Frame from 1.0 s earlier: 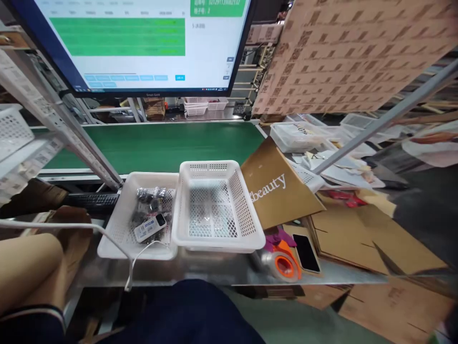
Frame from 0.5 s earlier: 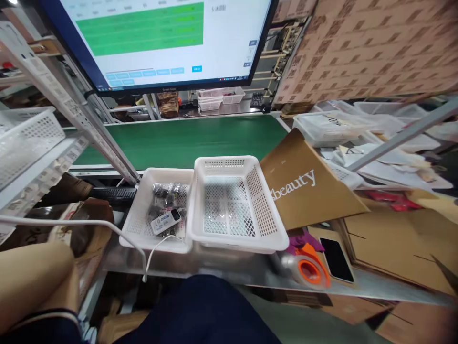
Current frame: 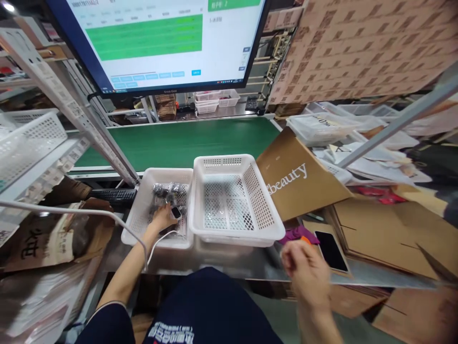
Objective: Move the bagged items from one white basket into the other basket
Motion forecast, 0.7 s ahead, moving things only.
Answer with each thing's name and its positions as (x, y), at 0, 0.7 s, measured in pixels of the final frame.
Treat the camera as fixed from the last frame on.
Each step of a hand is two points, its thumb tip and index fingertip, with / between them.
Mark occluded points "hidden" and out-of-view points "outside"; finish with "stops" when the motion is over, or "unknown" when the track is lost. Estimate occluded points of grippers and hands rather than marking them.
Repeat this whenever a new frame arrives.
small white device with black screen: (171, 215) (166, 239)
left hand: (175, 218)/(170, 203) (166, 243)/(164, 221)

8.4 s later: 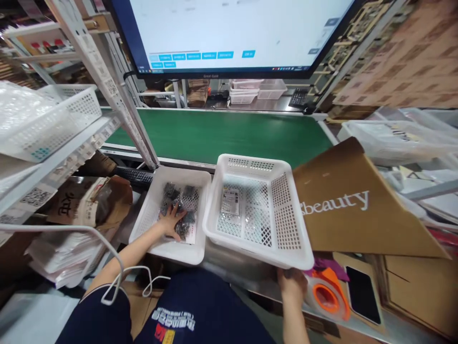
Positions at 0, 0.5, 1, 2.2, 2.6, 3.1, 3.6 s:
bunch of clear bags with dark items: (179, 222) (176, 204) (209, 221) (224, 234) (222, 231) (263, 207) (263, 207)
small bagged dark item: (170, 192) (170, 192) (170, 192) (170, 192) (170, 192) (170, 192) (167, 180)
left hand: (177, 239)/(186, 211) (176, 214)/(176, 206) (208, 221)/(207, 209) (235, 234)/(229, 222) (226, 217)/(221, 215) (190, 190)/(193, 189) (174, 178)/(172, 175)

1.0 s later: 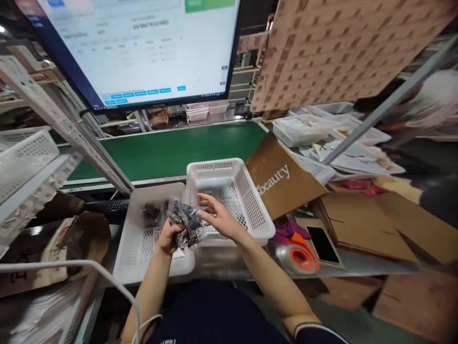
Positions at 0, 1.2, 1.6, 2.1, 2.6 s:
bunch of clear bags with dark items: (185, 223) (200, 230) (198, 228) (223, 197) (223, 197)
small bagged dark item: (150, 210) (150, 210) (150, 210) (150, 210) (143, 200)
left hand: (184, 224)/(183, 214) (209, 227)/(204, 220) (198, 215)/(196, 216) (167, 203)/(170, 202) (149, 197)/(147, 195)
right hand: (196, 210)/(195, 195) (206, 213)/(202, 206) (220, 201)/(222, 183) (229, 206)/(232, 189) (239, 226)/(239, 212)

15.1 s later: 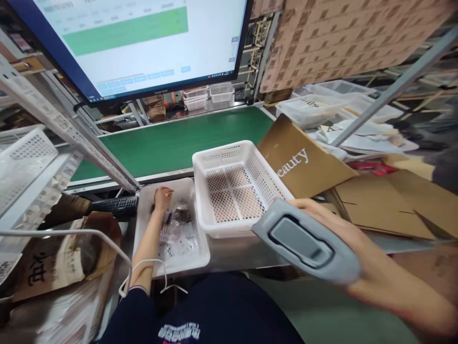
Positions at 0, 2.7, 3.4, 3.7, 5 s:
bunch of clear bags with brown and silver items: hidden hidden (181, 221) (230, 209) (245, 199)

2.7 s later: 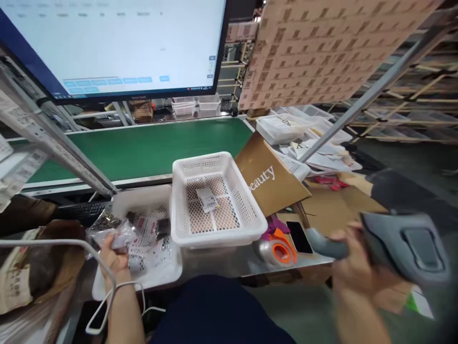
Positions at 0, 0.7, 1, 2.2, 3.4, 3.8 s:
bunch of clear bags with brown and silver items: hidden (145, 236) (191, 228) (207, 217) stops

